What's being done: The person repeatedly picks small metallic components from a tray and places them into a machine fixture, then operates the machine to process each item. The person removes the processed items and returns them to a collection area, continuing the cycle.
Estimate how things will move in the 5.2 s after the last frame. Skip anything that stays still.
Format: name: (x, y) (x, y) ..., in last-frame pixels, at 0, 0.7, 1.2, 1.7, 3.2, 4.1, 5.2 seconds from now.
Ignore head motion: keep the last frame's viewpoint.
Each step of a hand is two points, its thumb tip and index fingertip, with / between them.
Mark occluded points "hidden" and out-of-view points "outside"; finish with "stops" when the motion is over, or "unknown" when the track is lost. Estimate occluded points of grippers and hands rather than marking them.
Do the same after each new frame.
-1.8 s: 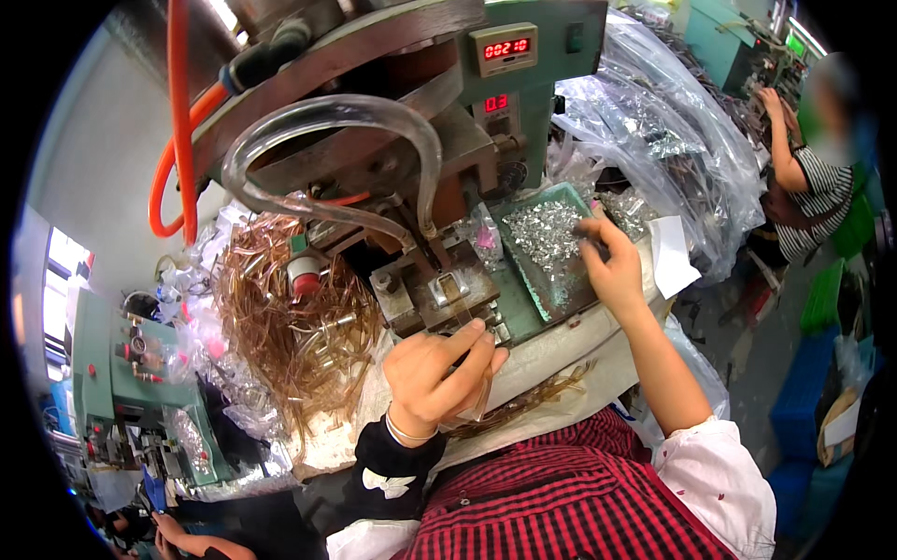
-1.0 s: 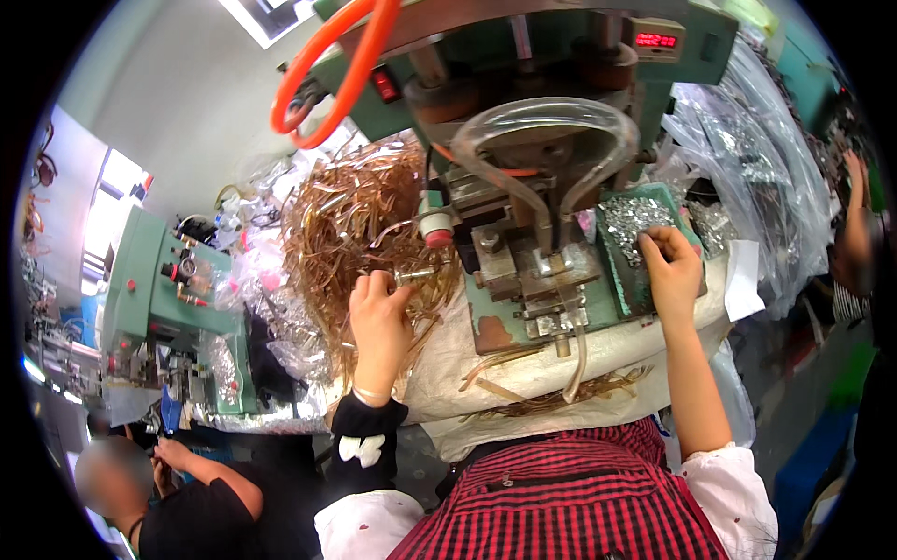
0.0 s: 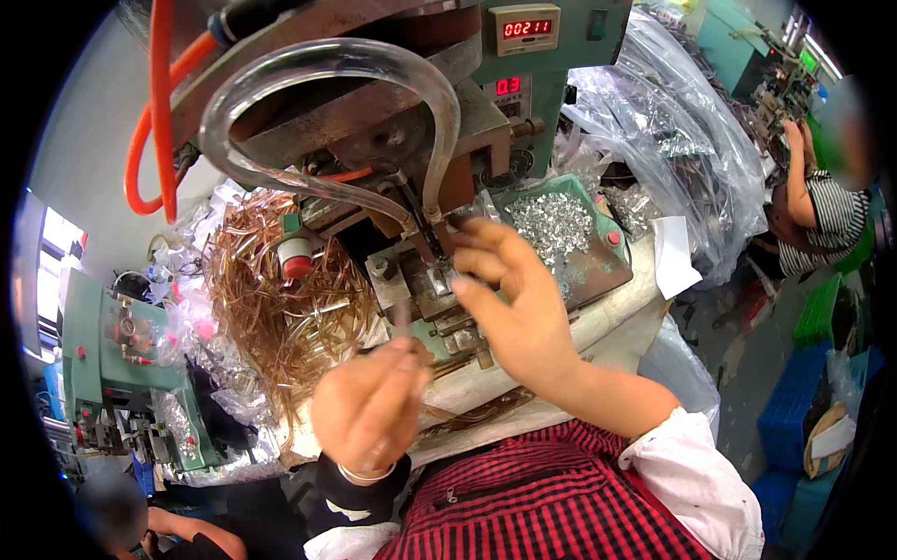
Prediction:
amber plastic strip: (398, 343) (483, 364) (485, 366) (485, 366) hidden hidden hidden
amber plastic strip: hidden hidden hidden (332, 338) (286, 296) (490, 358) (493, 363)
small silver metal piece: hidden hidden (556, 229) (517, 247) (438, 247) hidden hidden
left hand: (423, 359)/(412, 355) (481, 347)/(485, 334) (310, 325)/(302, 323) (329, 353)/(326, 341) (306, 285)/(297, 276) (484, 325)/(484, 325) (286, 327)/(288, 309)
right hand: (453, 286)/(463, 220) (577, 261)/(577, 257) (559, 229)/(556, 221) (528, 258)/(527, 244) (445, 270)/(449, 234) (587, 262)/(586, 253) (526, 283)/(521, 268)

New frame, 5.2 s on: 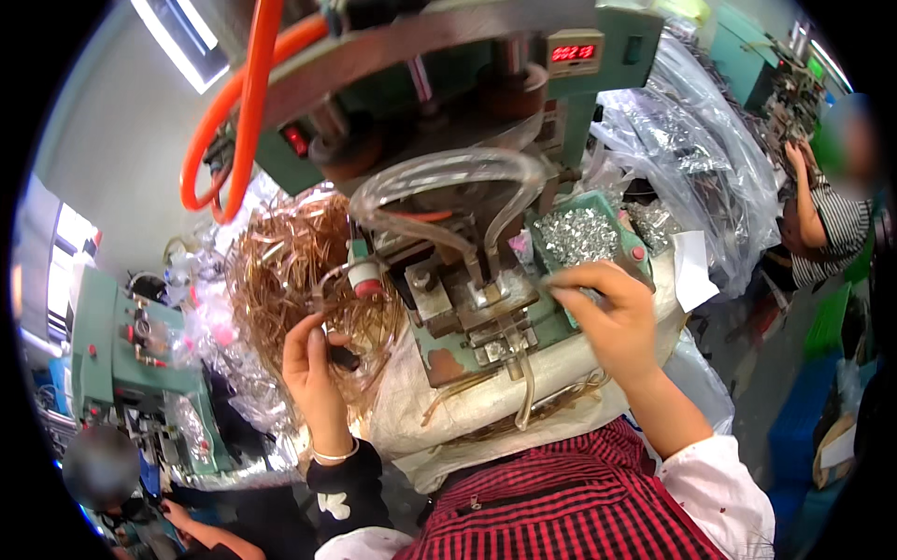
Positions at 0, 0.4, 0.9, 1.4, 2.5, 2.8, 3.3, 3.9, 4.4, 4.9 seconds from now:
amber plastic strip: (325, 315) (315, 365) (523, 370) (533, 368) (518, 372) hidden hidden hidden hidden hidden
amber plastic strip: hidden hidden hidden hidden hidden (310, 345) (526, 369) stops
small silver metal piece: (547, 283) (486, 260) hidden hidden hidden hidden hidden hidden hidden hidden
small silver metal piece: hidden hidden hidden hidden hidden hidden hidden hidden (596, 260) (498, 259)
left hand: (316, 333)/(318, 316) (322, 341)/(347, 319) (523, 342)/(528, 337) (508, 365)/(509, 352) (342, 342)/(346, 332) (309, 345)/(305, 343) (526, 352)/(524, 340) (470, 389)/(475, 379) (352, 357)/(350, 353) (333, 364)/(333, 353)
right hand: (560, 296)/(555, 280) (492, 275)/(499, 244) (603, 237)/(606, 203) (593, 281)/(600, 276) (500, 269)/(512, 234) (489, 284)/(497, 239) (608, 262)/(602, 250) (620, 273)/(624, 268) (600, 267)/(602, 258) (503, 273)/(510, 242)

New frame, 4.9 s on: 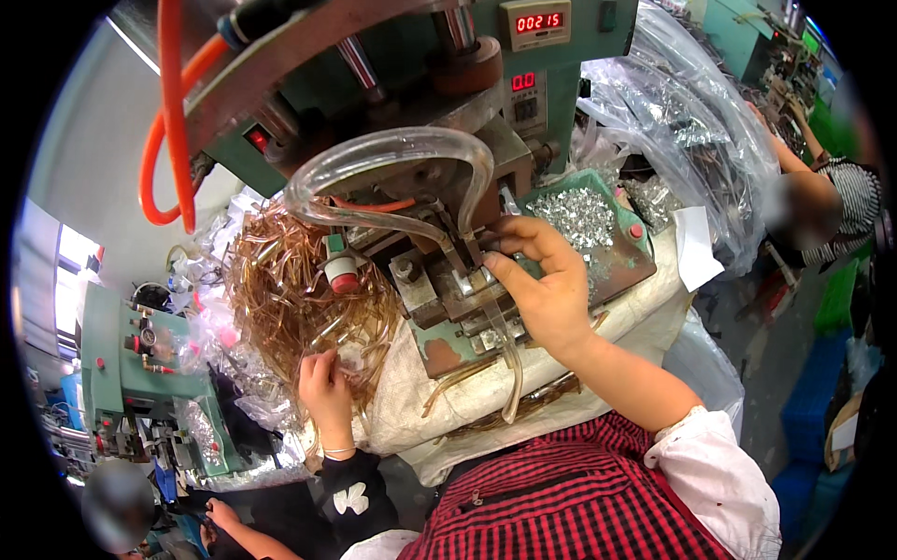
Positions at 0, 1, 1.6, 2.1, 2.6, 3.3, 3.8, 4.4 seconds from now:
amber plastic strip: (334, 357) (510, 365) (512, 365) (512, 365) (512, 365) hidden hidden hidden
amber plastic strip: hidden hidden (324, 418) (313, 367) (379, 352) (513, 366) stops
amber plastic strip: hidden hidden hidden hidden hidden hidden (315, 388) (365, 367)
small silver metal piece: hidden hidden (578, 234) (524, 255) (471, 263) hidden hidden hidden
small silver metal piece: hidden hidden hidden hidden hidden hidden (597, 232) (584, 264)
left hand: (333, 364)/(333, 353) (507, 331)/(512, 325) (334, 417)/(328, 408) (321, 364)/(317, 366) (385, 368)/(376, 363) (515, 329)/(515, 328) (315, 398)/(308, 392) (360, 383)/(362, 383)
right hand: (488, 261)/(493, 229) (595, 272)/(598, 262) (584, 243)/(584, 229) (538, 264)/(534, 249) (472, 286)/(482, 238) (589, 268)/(591, 258) (598, 247)/(599, 239) (593, 270)/(592, 262)

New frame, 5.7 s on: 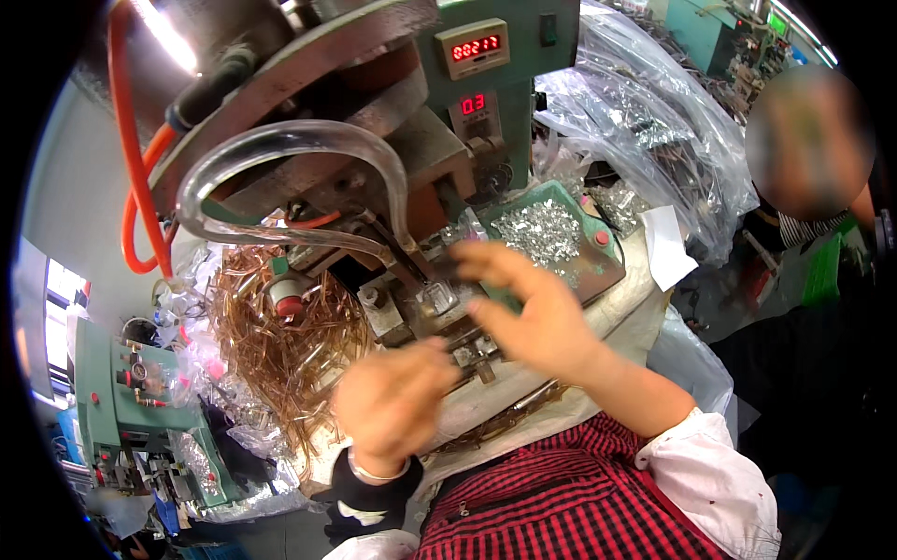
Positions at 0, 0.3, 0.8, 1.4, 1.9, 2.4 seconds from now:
amber plastic strip: (428, 357) (484, 379) (487, 374) (487, 374) (487, 374) hidden
amber plastic strip: hidden hidden hidden hidden (324, 377) (483, 380)
small silver metal piece: hidden hidden hidden (576, 265) (436, 269) hidden
left hand: (441, 364)/(443, 363) (487, 350)/(483, 347) (370, 423)/(358, 415) (340, 385)/(337, 384) (322, 388)/(321, 380) (480, 352)/(481, 349)
right hand: (473, 308)/(458, 248) (575, 255)/(575, 238) (580, 256)/(580, 246) (583, 275)/(582, 265) (447, 279)/(448, 239) (519, 243)/(516, 194)

